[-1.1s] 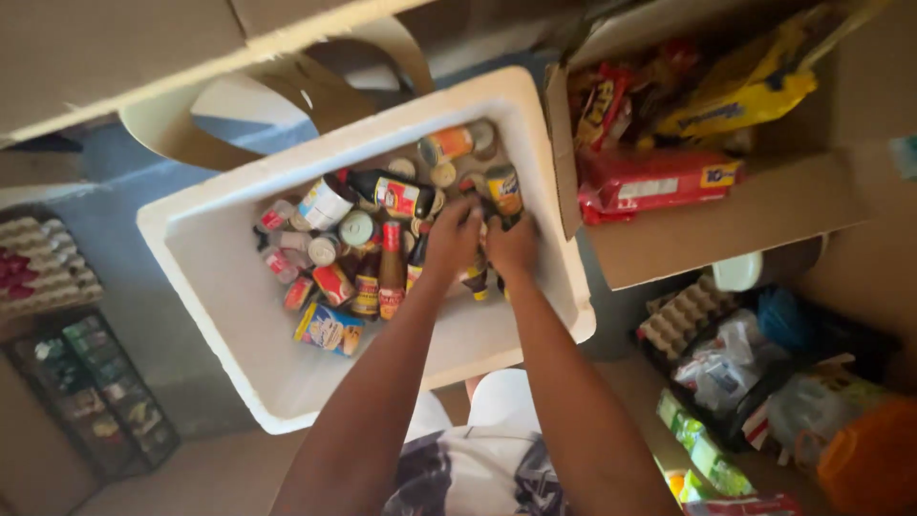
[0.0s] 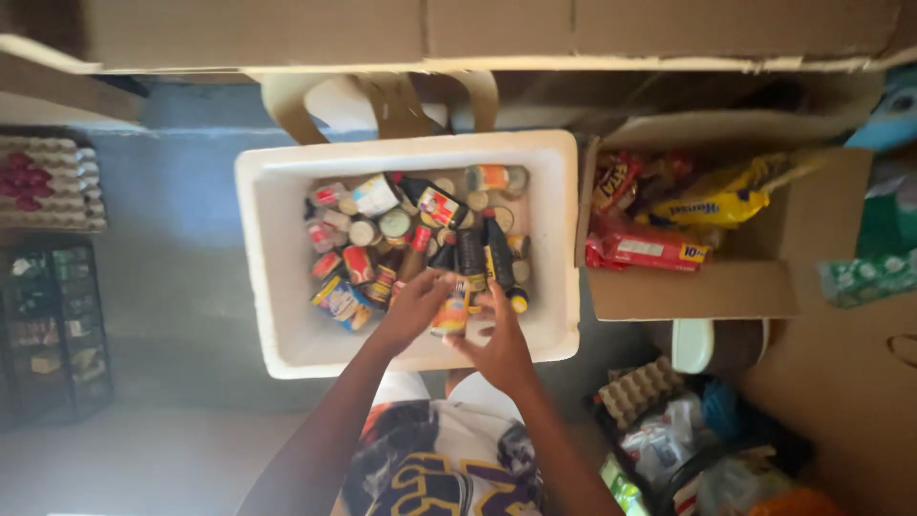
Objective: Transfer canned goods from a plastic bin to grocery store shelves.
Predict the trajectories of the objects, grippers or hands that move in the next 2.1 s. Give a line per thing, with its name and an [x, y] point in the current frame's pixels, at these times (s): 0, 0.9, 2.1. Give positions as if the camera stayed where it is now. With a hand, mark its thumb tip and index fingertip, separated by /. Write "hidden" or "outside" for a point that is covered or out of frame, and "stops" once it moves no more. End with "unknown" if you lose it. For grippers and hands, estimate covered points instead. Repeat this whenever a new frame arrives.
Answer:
yellow-orange labeled can: [451, 311] [356, 353] [362, 345]
left hand: [452, 280]/[456, 274] [349, 342]/[387, 328] [352, 329]/[388, 331]
right hand: [448, 338]/[488, 280] [337, 396]/[381, 318] [327, 399]/[380, 313]

